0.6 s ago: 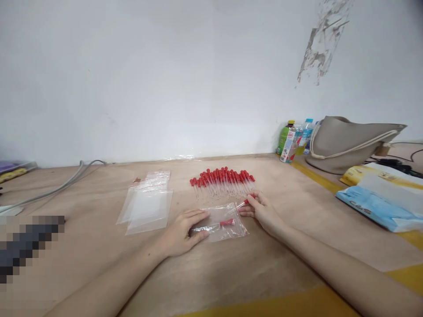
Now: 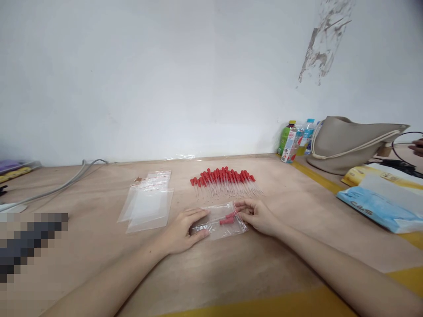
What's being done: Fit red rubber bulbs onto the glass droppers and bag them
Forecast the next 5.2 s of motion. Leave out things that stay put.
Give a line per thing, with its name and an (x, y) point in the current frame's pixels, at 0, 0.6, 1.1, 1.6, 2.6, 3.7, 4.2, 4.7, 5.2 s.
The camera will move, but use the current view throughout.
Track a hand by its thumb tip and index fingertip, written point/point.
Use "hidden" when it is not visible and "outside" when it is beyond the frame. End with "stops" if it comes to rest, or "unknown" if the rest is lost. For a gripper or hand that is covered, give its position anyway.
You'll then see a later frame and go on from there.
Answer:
glass dropper with red bulb: hidden hidden (251, 181) (253, 193) (218, 217) (218, 217) (218, 217) hidden hidden
glass dropper with red bulb: hidden hidden hidden hidden hidden (261, 188) (248, 196) (238, 205) (217, 215)
left hand: (208, 233)/(213, 212) (207, 231)/(210, 219) (206, 234)/(209, 224) (206, 236)/(213, 221) (206, 234)/(212, 211) stops
right hand: (235, 215)/(234, 206) (248, 194)/(248, 195) (244, 181)/(246, 184) (246, 192)/(257, 179) (239, 207)/(235, 203) (259, 184)/(265, 176) (248, 194)/(254, 191) (240, 204)/(242, 201) (236, 206)/(233, 202)

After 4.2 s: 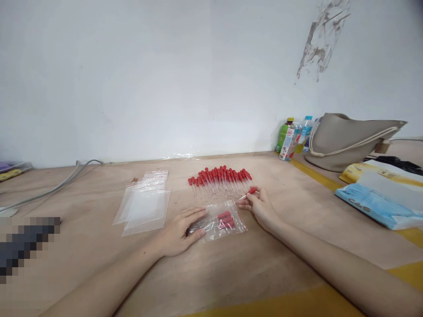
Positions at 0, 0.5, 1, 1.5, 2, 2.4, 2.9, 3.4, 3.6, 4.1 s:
glass dropper with red bulb: (247, 195) (236, 205) (216, 215) (216, 215) (216, 215) (216, 215) hidden hidden hidden hidden
glass dropper with red bulb: hidden hidden hidden (248, 179) (253, 172) (247, 194) (228, 205) (219, 211) hidden hidden
right hand: (247, 193)/(253, 190) (239, 203)/(240, 200) (235, 206)/(232, 201) (245, 176)/(250, 179) (249, 171)/(252, 174) (245, 191)/(252, 186) (234, 203)/(238, 201) (229, 208)/(229, 206) (228, 205)/(227, 205) (226, 206)/(224, 209)

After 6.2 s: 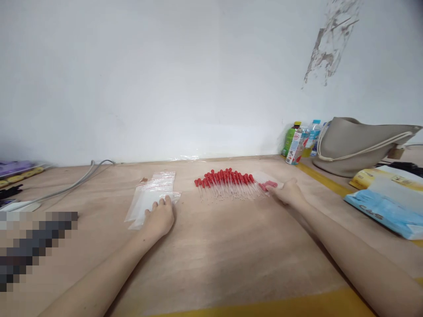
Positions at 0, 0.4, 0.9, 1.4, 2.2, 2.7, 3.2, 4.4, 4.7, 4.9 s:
clear zip bag: (157, 203) (157, 203) (215, 220) (214, 219) (215, 219) (215, 222) (217, 225) (223, 225) stops
glass dropper with red bulb: hidden hidden (252, 182) (250, 198) (232, 207) (220, 220) (221, 224) stops
left hand: (166, 209)/(169, 200) (164, 206)/(167, 208) (213, 239)/(219, 217) (213, 237)/(218, 217) (212, 231)/(217, 209) (213, 235)/(217, 208) (207, 228)/(212, 207) (211, 239)/(221, 223) stops

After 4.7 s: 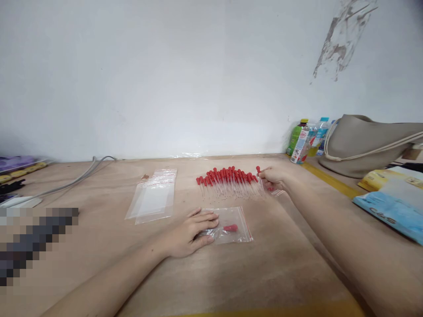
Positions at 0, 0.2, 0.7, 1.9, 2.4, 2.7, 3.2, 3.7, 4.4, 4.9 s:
glass dropper with red bulb: (260, 179) (259, 185) (265, 197) (223, 222) stops
glass dropper with red bulb: hidden hidden hidden hidden (257, 180) (258, 195) (247, 205) (240, 207) (224, 220) (224, 220)
left hand: (212, 240)/(223, 223) (213, 240)/(222, 223) (213, 238)/(222, 215) (213, 237)/(223, 218) (215, 239)/(223, 219) (216, 239)/(224, 219) (215, 239)/(223, 217) (216, 239)/(224, 214) (216, 239)/(225, 217) (216, 238)/(226, 217)
right hand: (255, 174)/(255, 176) (256, 183)/(257, 185) (261, 192)/(270, 184) (256, 187)/(255, 189) (254, 181)/(254, 176) (255, 193)/(265, 180) (250, 198)/(255, 196) (248, 202)/(253, 201) (261, 183)/(258, 179) (257, 177)/(257, 170)

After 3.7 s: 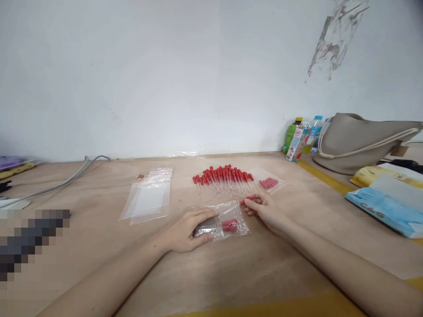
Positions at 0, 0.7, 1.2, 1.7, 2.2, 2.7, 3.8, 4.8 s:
glass dropper with red bulb: (237, 205) (221, 219) (221, 219) (221, 219) hidden hidden hidden hidden
glass dropper with red bulb: hidden hidden (254, 174) (250, 197) (232, 210) (220, 215) (220, 215) hidden
glass dropper with red bulb: hidden hidden hidden hidden hidden hidden (257, 194) (232, 207)
right hand: (244, 201)/(249, 199) (257, 181)/(255, 177) (253, 175)/(253, 168) (249, 195)/(256, 189) (239, 212)/(235, 211) (239, 201)/(245, 201) (257, 193)/(267, 187) (236, 208)/(235, 205)

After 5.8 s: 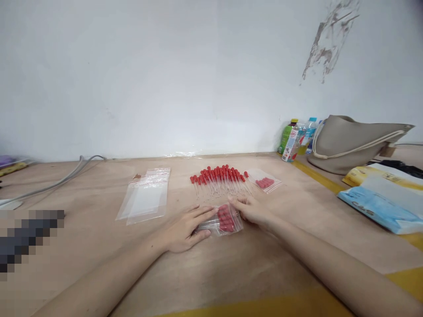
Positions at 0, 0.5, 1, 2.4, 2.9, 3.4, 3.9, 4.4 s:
clear zip bag: (219, 219) (247, 181) (257, 177) stops
clear zip bag: (146, 204) (146, 204) (148, 197) (222, 224) (223, 221) stops
glass dropper with red bulb: hidden hidden hidden hidden (256, 190) (248, 197) (256, 191) (234, 206)
left hand: (209, 233)/(218, 209) (191, 204)/(192, 188) (164, 197)/(152, 192) (213, 244)/(219, 219) (213, 239)/(219, 219) (213, 240)/(220, 218) (213, 239)/(220, 216) (212, 238)/(218, 212)
right hand: (228, 200)/(231, 210) (260, 175)/(266, 177) (261, 180)/(267, 179) unknown

